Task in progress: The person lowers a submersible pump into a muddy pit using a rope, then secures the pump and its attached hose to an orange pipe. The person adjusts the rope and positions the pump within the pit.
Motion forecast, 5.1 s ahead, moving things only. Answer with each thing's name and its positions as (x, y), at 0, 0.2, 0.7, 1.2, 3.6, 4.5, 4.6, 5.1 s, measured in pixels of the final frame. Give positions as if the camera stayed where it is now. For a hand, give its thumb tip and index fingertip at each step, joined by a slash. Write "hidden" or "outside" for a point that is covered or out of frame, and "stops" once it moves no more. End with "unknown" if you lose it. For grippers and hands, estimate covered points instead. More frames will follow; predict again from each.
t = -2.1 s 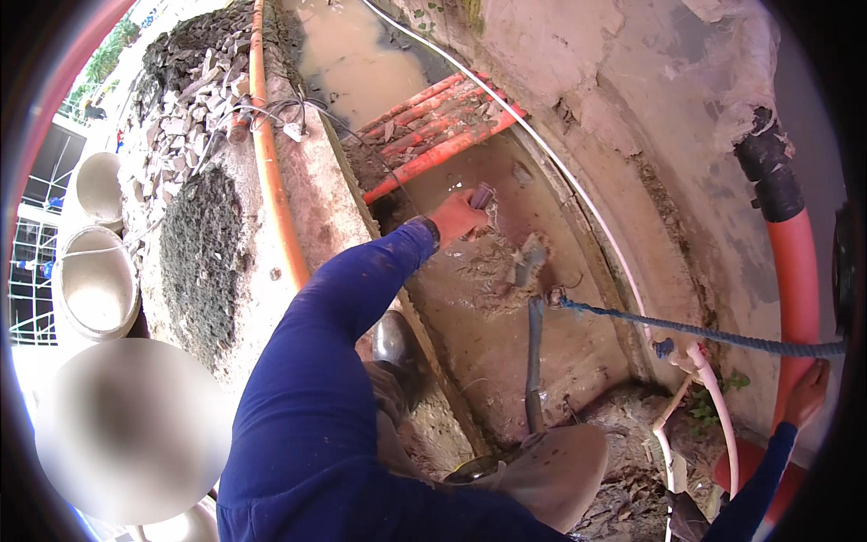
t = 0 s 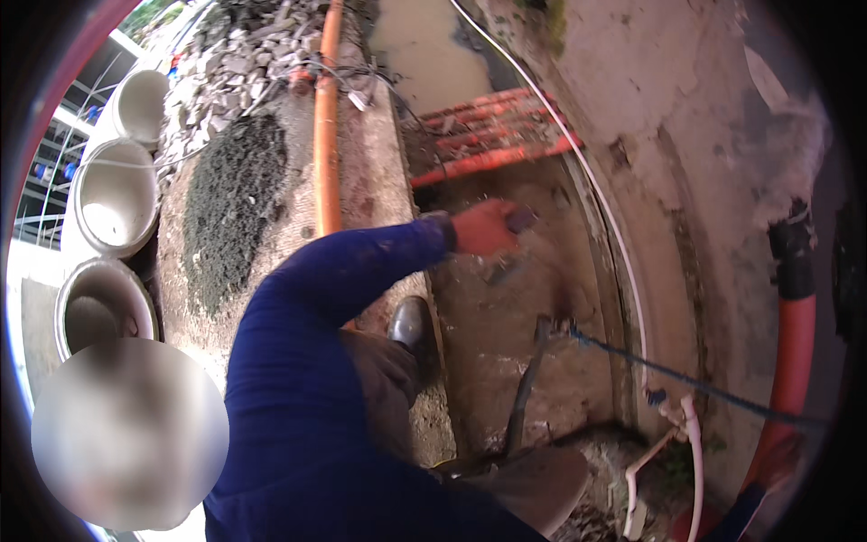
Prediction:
muddy shovel: (509, 251) (451, 234) (417, 214) (425, 204) (440, 193) stops
left hand: (513, 245)/(521, 227) (445, 223)/(446, 211) (408, 193)/(407, 184) (410, 162)/(405, 164) (350, 299)/(346, 300) (239, 222)/(254, 216) (222, 236)/(236, 231) (288, 215)/(300, 213)

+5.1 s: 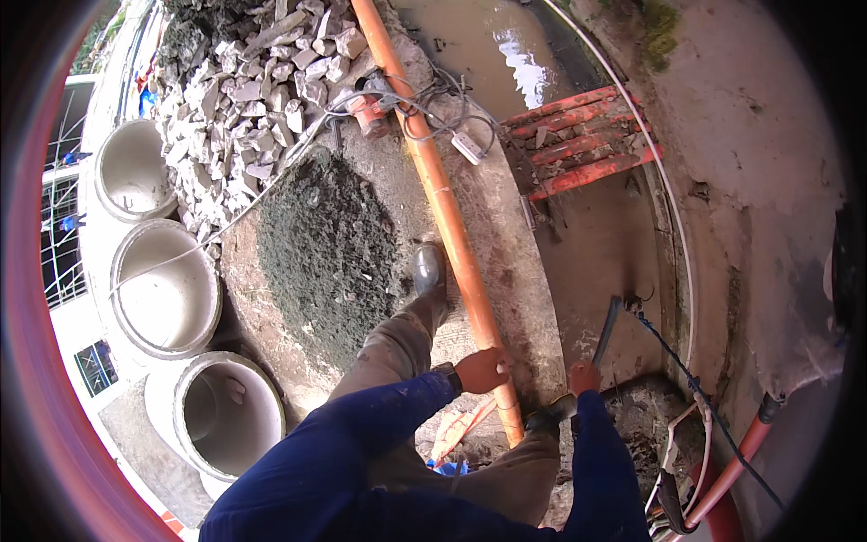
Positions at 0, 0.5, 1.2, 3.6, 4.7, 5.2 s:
white power strip with cord: (467, 146) (467, 146) (413, 185) (416, 205) stops
blue rope: (698, 389) (698, 389) (698, 389) (698, 389) (698, 415) (690, 435)
left hand: (506, 375)/(508, 362) (448, 356)/(468, 327) (388, 205)/(409, 216) (346, 449)/(338, 443) (426, 431)/(421, 423) (635, 453)/(653, 431)
right hand: (571, 363)/(572, 363) (495, 147)/(513, 119) (435, 170)/(432, 184) (657, 432)/(658, 425) (705, 419)/(698, 422) (678, 498)/(665, 506)

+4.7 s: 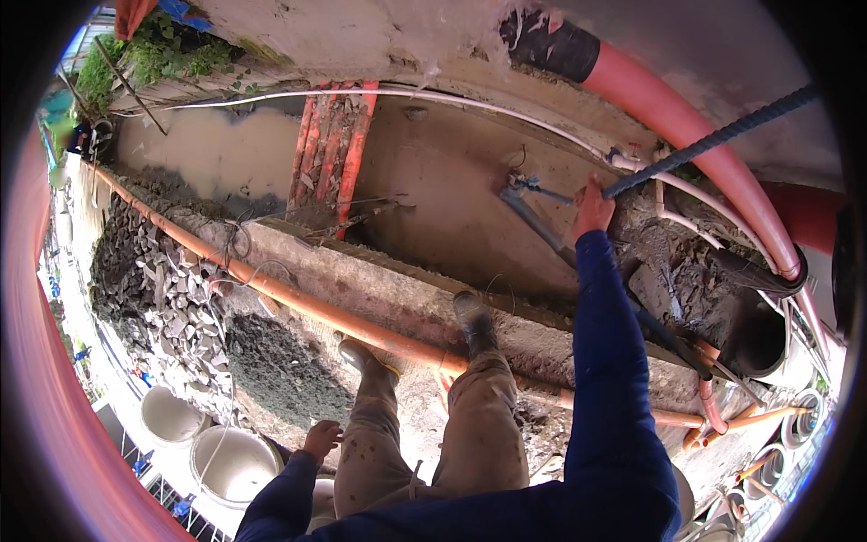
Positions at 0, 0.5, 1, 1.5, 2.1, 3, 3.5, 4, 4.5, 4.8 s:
blue rope: (650, 171) (642, 205) (705, 328) (590, 232) (675, 256) (552, 449) (583, 465) (587, 460) (543, 390) (561, 372)
metal submersible pump: hidden (505, 235) (468, 349) (484, 303) (430, 396) (421, 457) (480, 439) (512, 423) (506, 418) (519, 405)
left hand: (336, 429)/(338, 426) (518, 308)/(504, 269) (533, 365)/(523, 367) (542, 397)/(537, 390) (268, 418)/(262, 397) (285, 435)/(287, 429) (372, 470)/(374, 463) (426, 443)/(429, 436) (451, 443)/(456, 435) (450, 443)/(455, 435)
right hand: (593, 174)/(588, 188) (527, 330)/(531, 355) (541, 498)/(553, 498) (515, 357)/(532, 316) (576, 430)/(559, 454) (447, 521)/(444, 532) (515, 512)/(508, 518) (530, 488)/(524, 493) (482, 441)/(485, 444) (500, 421)/(503, 422)

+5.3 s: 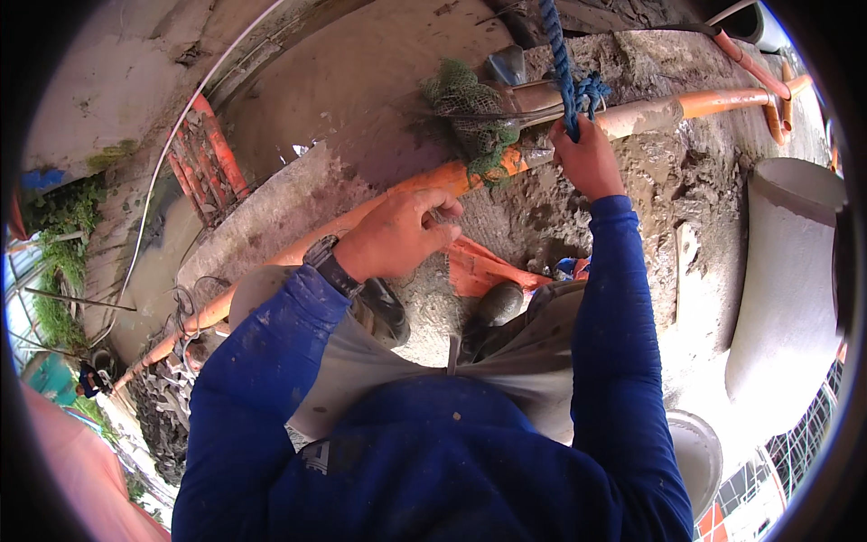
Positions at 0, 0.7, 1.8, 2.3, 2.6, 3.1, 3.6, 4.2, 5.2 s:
blue rope: (565, 81) (581, 79) (586, 90) (584, 87) (579, 80) (576, 82) (578, 76) (609, 50) (243, 102)
metal submersible pump: (532, 103) (539, 106) (554, 112) (558, 116) (552, 109) (548, 108) (550, 107) (552, 125) (514, 109)
green mesh netting: (470, 111) (470, 111) (471, 121) (475, 128) (474, 123) (466, 104) (465, 103) (460, 98) (416, 123)
left hand: (453, 232)/(453, 215) (454, 108)/(456, 81) (478, 105)/(484, 100) (507, 77)/(509, 78) (502, 76)/(506, 75) (463, 124)/(458, 109) (522, 203)/(522, 162) (502, 181)/(502, 154) (461, 64)/(458, 56)
right hand: (556, 131)/(563, 139) (571, 136)/(576, 142) (583, 145)/(587, 148) (581, 146)/(585, 148) (578, 142)/(581, 144) (574, 137)/(576, 141) (572, 136)/(579, 145) (595, 94)/(593, 103) (348, 192)/(361, 181)

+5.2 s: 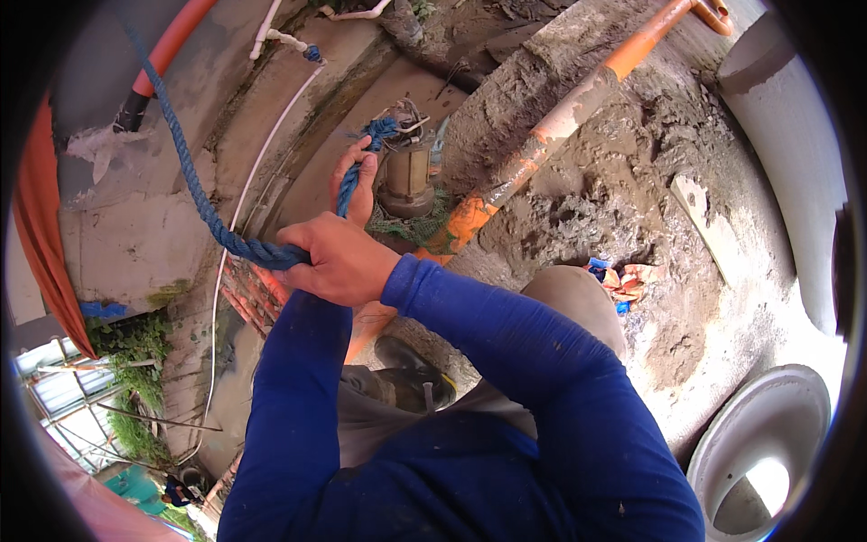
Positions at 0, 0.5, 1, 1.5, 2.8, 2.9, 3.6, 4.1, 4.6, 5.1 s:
blue rope: (230, 241) (241, 233) (228, 392) (269, 255) (311, 144) (318, 145) (511, 156) (517, 150) (509, 121) (517, 122)
metal submersible pump: (406, 173) (412, 180) (371, 241) (348, 231) (341, 244) (342, 244) (432, 226) (447, 221) (459, 206) (460, 201)
green mesh netting: (410, 224) (410, 224) (410, 224) (410, 224) (410, 224) (410, 224) (409, 185) (410, 179) (412, 189) (403, 200)
left hand: (373, 158)/(371, 152) (353, 171)/(357, 185) (307, 357)/(315, 349) (335, 313)/(345, 313) (359, 328)/(355, 294) (367, 338)/(367, 309) (376, 191)/(371, 177) (390, 226)/(393, 215) (391, 234)/(389, 218) (363, 196)/(362, 193)
right hand: (286, 275)/(296, 267) (290, 285)/(297, 276) (316, 446)/(315, 433) (330, 303)/(318, 295) (360, 226)/(354, 202) (375, 238)/(371, 216) (536, 275)/(535, 271) (558, 245)/(550, 247) (554, 224)/(554, 220) (557, 234)/(559, 221)

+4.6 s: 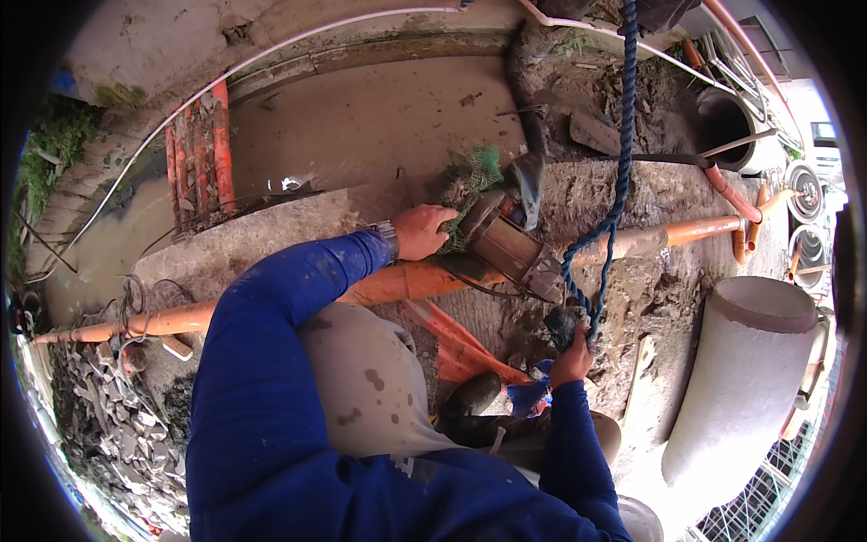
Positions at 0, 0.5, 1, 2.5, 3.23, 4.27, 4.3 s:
blue rope: (607, 228) (607, 231) (604, 234) (603, 230) (634, 228) stops
metal submersible pump: (508, 248) (506, 242) (502, 243) (507, 242) (517, 247) (526, 252) (525, 253)
green mesh netting: (466, 192) (452, 196) (450, 195) (460, 191) (456, 189) (442, 201) (442, 201)
left hand: (447, 232)/(452, 214) (443, 172)/(441, 167) (438, 166)/(438, 160) (445, 210)/(429, 198) (435, 205)/(432, 197) (409, 171)/(403, 175) (394, 160)/(387, 166)
right hand: (581, 326)/(575, 319) (573, 332)/(577, 322) (578, 328)/(573, 321) (572, 331)/(569, 327) (580, 341)/(591, 324) (581, 350)/(589, 332) (580, 350)/(590, 334)

